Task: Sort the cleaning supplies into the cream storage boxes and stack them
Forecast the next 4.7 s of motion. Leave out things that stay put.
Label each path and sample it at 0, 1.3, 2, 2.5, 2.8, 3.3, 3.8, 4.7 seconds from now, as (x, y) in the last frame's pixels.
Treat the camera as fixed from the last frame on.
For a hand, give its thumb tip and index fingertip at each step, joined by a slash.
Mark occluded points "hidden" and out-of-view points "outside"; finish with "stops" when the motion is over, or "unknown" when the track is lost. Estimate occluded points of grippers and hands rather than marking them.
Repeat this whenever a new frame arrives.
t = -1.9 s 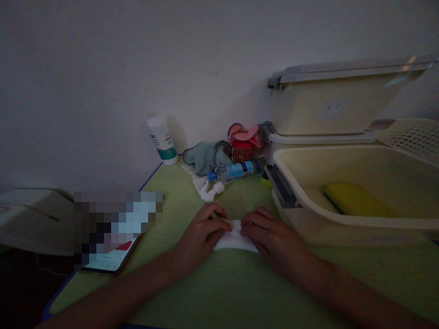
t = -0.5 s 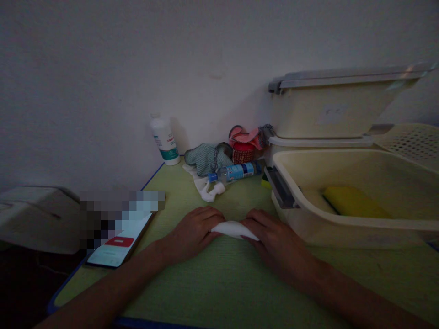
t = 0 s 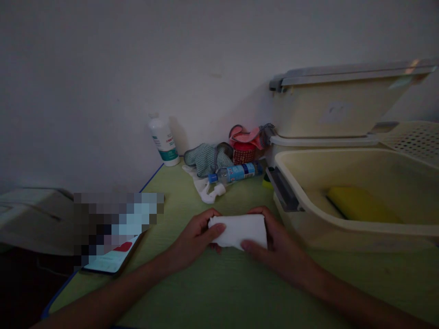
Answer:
folded white cloth: (238, 231) (240, 268) (255, 263) (256, 269) (254, 277) (251, 282) (252, 271) (255, 247)
left hand: (229, 223)/(222, 228) (252, 299)/(259, 303) (275, 256)/(278, 302) (270, 255)/(265, 318) (271, 279)/(293, 310) (268, 295)/(274, 295) (266, 287)/(259, 292) (244, 237)/(243, 262)
right hand: (242, 237)/(246, 221) (237, 260)/(237, 254) (246, 233)/(253, 246) (249, 240)/(261, 254) (253, 263)/(260, 271) (257, 248)/(268, 287) (260, 238)/(264, 277) (258, 261)/(256, 266)

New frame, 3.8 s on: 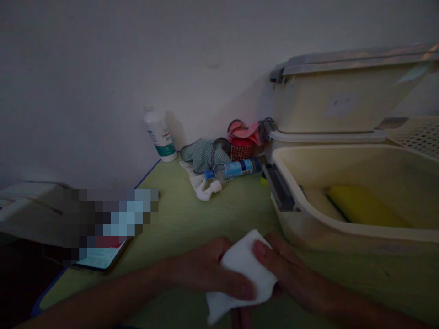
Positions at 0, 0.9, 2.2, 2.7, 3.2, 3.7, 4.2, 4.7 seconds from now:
folded white cloth: (243, 273) (247, 247) (249, 244) (247, 244) (248, 254) (245, 266) (244, 268) (240, 277)
left hand: (255, 292)/(250, 293) (235, 237)/(235, 262) (227, 236)/(234, 242) (226, 236)/(234, 243) (224, 253)/(227, 265) (228, 277)/(224, 286) (219, 277)/(208, 290) (221, 282)/(210, 287)
right hand: (251, 239)/(256, 278) (249, 263)/(247, 267) (248, 249)/(245, 263) (250, 240)/(256, 267) (250, 250)/(232, 274) (247, 263)/(236, 292) (252, 271)/(245, 295) (249, 266)/(272, 292)

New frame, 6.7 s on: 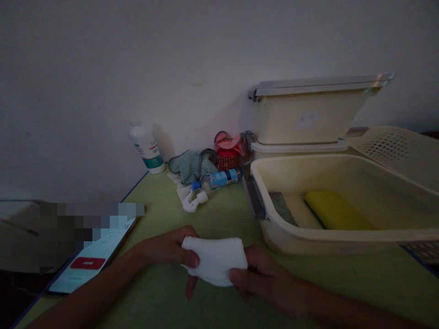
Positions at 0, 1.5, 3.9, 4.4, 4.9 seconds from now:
folded white cloth: (215, 260) (324, 177) hidden (315, 214) (315, 213)
left hand: (198, 265)/(196, 268) (314, 176)/(324, 171) unknown
right hand: (231, 270)/(236, 288) (221, 265)/(233, 267) (221, 283)/(229, 282) stops

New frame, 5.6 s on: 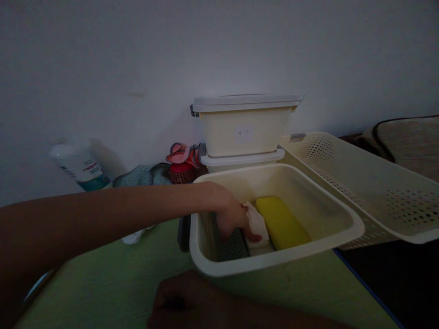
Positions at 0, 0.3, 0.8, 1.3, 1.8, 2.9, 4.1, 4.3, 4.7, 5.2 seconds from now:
folded white cloth: (256, 226) (248, 218) stops
blue dish soap bottle: hidden (165, 198) (165, 198) (170, 196) (171, 197) (173, 199) (165, 195) (157, 187) (124, 186) (114, 192)
gray-green patterned cloth: (143, 176) (143, 176) (143, 176) (143, 176) (143, 176) (133, 188) (54, 214) stops
left hand: (223, 238)/(259, 242) (227, 196)/(244, 206) (138, 194)/(147, 188) (147, 209)/(147, 200) (147, 209)/(142, 201) (153, 200)/(151, 184) (150, 195)/(164, 186) (140, 189)/(153, 179) (100, 175)/(120, 167) (90, 169)/(110, 166)
right hand: outside/(162, 328) (147, 327)/(161, 328) (149, 322)/(161, 327) (148, 325)/outside (134, 328)/(159, 328) outside outside outside outside (139, 292)/(162, 245)

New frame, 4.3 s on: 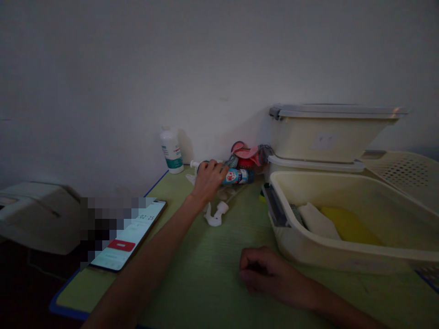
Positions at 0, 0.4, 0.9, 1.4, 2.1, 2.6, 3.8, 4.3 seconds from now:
blue dish soap bottle: (230, 175) (216, 169) (218, 171) (245, 213) (252, 217) (243, 220) (237, 241) (240, 243)
left hand: (220, 174)/(228, 169) (205, 157)/(216, 154) (212, 151)/(219, 151) (240, 186)/(247, 190) (244, 201)/(241, 163) (238, 206)/(254, 214) (229, 204)/(248, 226) (231, 203)/(250, 222)
right hand: (238, 276)/(251, 283) (237, 275)/(250, 282) (244, 245)/(241, 221) (253, 248)/(243, 230) (251, 255)/(245, 239) (249, 251)/(238, 244) (248, 275)/(229, 258) (250, 285)/(229, 256)

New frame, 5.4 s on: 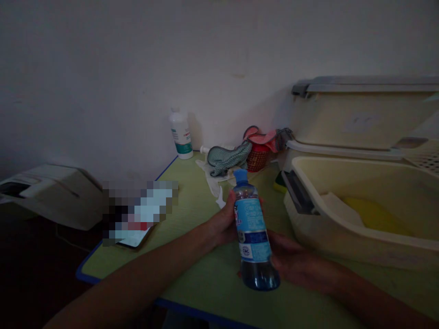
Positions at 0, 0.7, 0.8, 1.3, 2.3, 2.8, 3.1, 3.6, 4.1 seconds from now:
blue dish soap bottle: (252, 231) (255, 227) (251, 226) (249, 226) (259, 235) (263, 238) (261, 242) (261, 256) (266, 214)
left hand: (231, 182)/(259, 201) (238, 185)/(261, 198) (237, 186)/(259, 197) (230, 182)/(260, 192) (238, 184)/(265, 197) (237, 182)/(258, 198) (246, 185)/(259, 198) (257, 198)/(267, 205) (279, 231)/(263, 204)
right hand: (273, 263)/(240, 237) (276, 266)/(245, 240) (269, 267)/(243, 238) (268, 260)/(241, 231) (282, 276)/(241, 242) unknown

